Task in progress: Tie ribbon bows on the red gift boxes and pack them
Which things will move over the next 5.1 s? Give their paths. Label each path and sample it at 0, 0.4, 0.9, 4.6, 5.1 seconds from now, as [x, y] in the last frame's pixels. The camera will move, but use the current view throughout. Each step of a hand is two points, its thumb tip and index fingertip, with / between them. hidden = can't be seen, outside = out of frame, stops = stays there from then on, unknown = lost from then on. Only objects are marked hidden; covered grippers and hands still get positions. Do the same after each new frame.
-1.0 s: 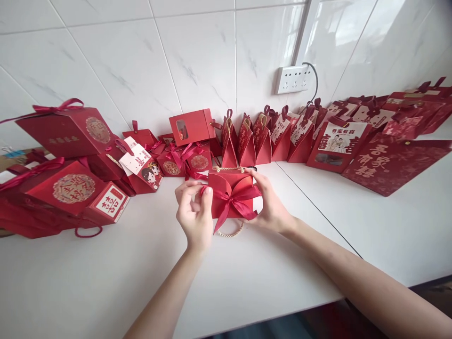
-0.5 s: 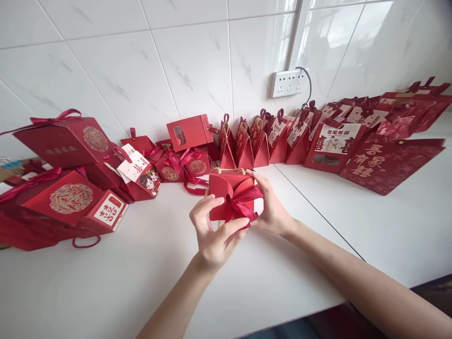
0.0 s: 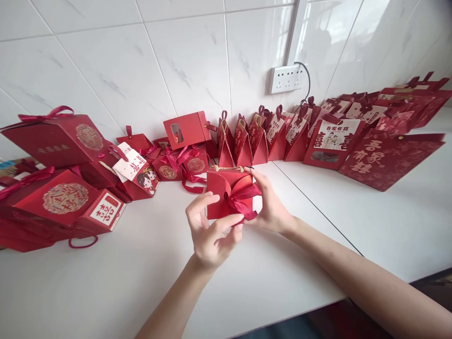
red gift box with bow and gold cord handle: [231, 195] [232, 195] [241, 184] hidden hidden
red gift box with gold emblem and red cord handle: [58, 199] [58, 199] [58, 199] [58, 199] [46, 204]
left hand: [236, 220]/[242, 219] [231, 216]/[236, 214] [207, 190]/[205, 194] unknown
right hand: [235, 219]/[249, 170] [235, 218]/[249, 170] [245, 206]/[255, 160] [218, 214]/[220, 222] [218, 216]/[218, 223]

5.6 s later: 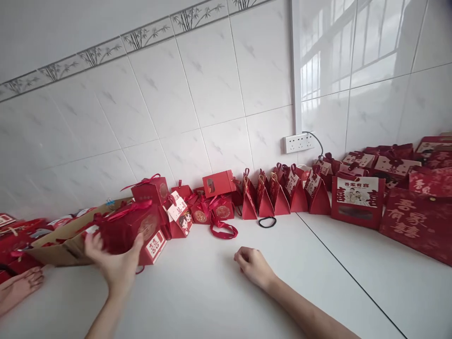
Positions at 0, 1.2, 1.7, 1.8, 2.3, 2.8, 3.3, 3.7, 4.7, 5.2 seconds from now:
red gift box with gold emblem and red cord handle: [131, 229] [263, 251] [263, 252] [264, 251] [260, 249] [257, 249] [258, 242] [264, 243] [239, 237] [264, 253]
small red hexagonal gift box with bow and gold lettering: hidden [208, 246] [208, 246] [208, 246] [208, 246] [220, 231] [223, 227] [231, 230] [189, 241] [189, 241]
left hand: [142, 230]/[87, 230] [254, 258]/[244, 236] [256, 265]/[246, 240] [255, 265]/[246, 240] [242, 254]/[238, 238] [230, 239]/[205, 227] [232, 240]/[204, 226] [245, 256]/[204, 233] [252, 252]/[221, 230] [241, 245]/[236, 227]

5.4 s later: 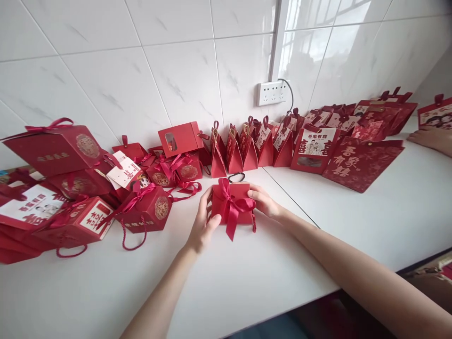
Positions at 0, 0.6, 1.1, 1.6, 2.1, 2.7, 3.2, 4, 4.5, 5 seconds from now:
red gift box with gold emblem and red cord handle: [232, 204] [226, 194] [218, 191] [212, 190] [189, 188] [220, 190] [226, 196] [218, 202] [227, 213] [219, 220]
left hand: [221, 215]/[214, 186] [226, 214]/[200, 187] [224, 208]/[194, 185] [219, 206]/[189, 183] [199, 199]/[165, 184] [216, 210]/[196, 185] [224, 211]/[209, 187] [210, 206]/[205, 184] [224, 210]/[221, 205] [203, 201]/[199, 201]
right hand: [245, 191]/[235, 192] [254, 175]/[250, 183] [230, 202]/[236, 219] [224, 206]/[230, 216] [233, 227]/[236, 240] [236, 192]/[236, 214] [239, 193]/[236, 193] [234, 199]/[234, 190] [242, 257]/[219, 227] [232, 208]/[239, 207]

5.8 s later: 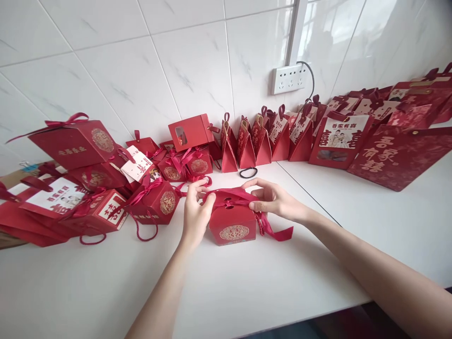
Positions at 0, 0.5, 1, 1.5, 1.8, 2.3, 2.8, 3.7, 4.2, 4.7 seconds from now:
red gift box with gold emblem and red cord handle: [232, 217] [231, 216] [231, 216] [237, 221] [251, 228] [250, 233] [254, 231] [256, 226] [263, 228] [260, 229]
left hand: [213, 193]/[206, 182] [191, 193]/[188, 183] [214, 205]/[205, 220] [218, 212]/[210, 226] [230, 224]/[226, 238] [224, 230]/[216, 238] [229, 207]/[218, 220] unknown
right hand: [247, 205]/[243, 193] [266, 190]/[259, 186] [266, 183]/[273, 191] [273, 206]/[284, 202] [297, 209]/[291, 218] [278, 222]/[289, 222] [258, 201]/[264, 209] [253, 202]/[248, 204] [251, 203]/[245, 208] [251, 207]/[248, 214]

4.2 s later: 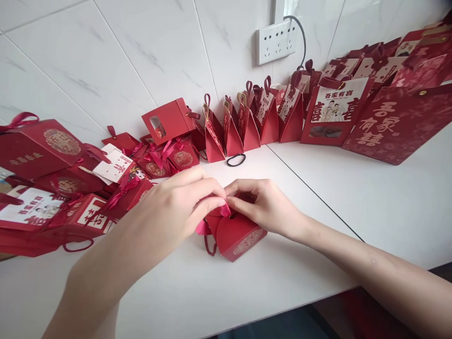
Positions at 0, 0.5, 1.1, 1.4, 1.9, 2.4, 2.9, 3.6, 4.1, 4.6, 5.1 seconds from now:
red gift box with gold emblem and red cord handle: [237, 228] [234, 228] [232, 226] [233, 226] [237, 226] [238, 227] [235, 224] [235, 219] [235, 215] stops
left hand: [219, 199]/[220, 207] [223, 187]/[215, 190] [220, 210]/[225, 214] [226, 212]/[224, 220] [222, 205]/[229, 222] [222, 206]/[233, 221] [215, 200]/[229, 210] [209, 197]/[208, 218] [208, 200]/[208, 216] [214, 198]/[213, 210] [212, 200]/[208, 211]
right hand: [226, 200]/[220, 206] [226, 204]/[222, 212] [227, 201]/[233, 198] [227, 203]/[233, 204] [231, 202]/[234, 207] [237, 200]/[234, 207] [230, 206]/[232, 206] [242, 192]/[239, 203] [245, 195]/[246, 198] [242, 191]/[239, 198] [245, 190]/[239, 197]

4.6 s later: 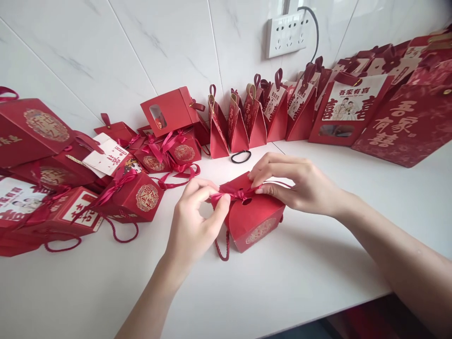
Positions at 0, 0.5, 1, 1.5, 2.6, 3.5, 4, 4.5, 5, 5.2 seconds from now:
red gift box with gold emblem and red cord handle: [251, 212] [247, 211] [246, 210] [246, 211] [247, 216] [246, 222] [251, 226] [260, 236] stops
left hand: [225, 195]/[222, 208] [222, 197]/[217, 209] [217, 192]/[206, 212] [225, 196]/[216, 214] [227, 212]/[210, 222] [235, 200]/[237, 206] [239, 212]/[245, 212] [243, 220]/[264, 204] [219, 199]/[217, 214] [233, 234]/[213, 271]
right hand: [258, 187]/[254, 196] [262, 186]/[255, 194] [253, 182]/[284, 206] [247, 197]/[265, 202] [261, 196]/[278, 198] [256, 180]/[266, 192] [261, 192]/[272, 196] [246, 173]/[253, 183] [278, 197]/[308, 227] [280, 211]/[309, 227]

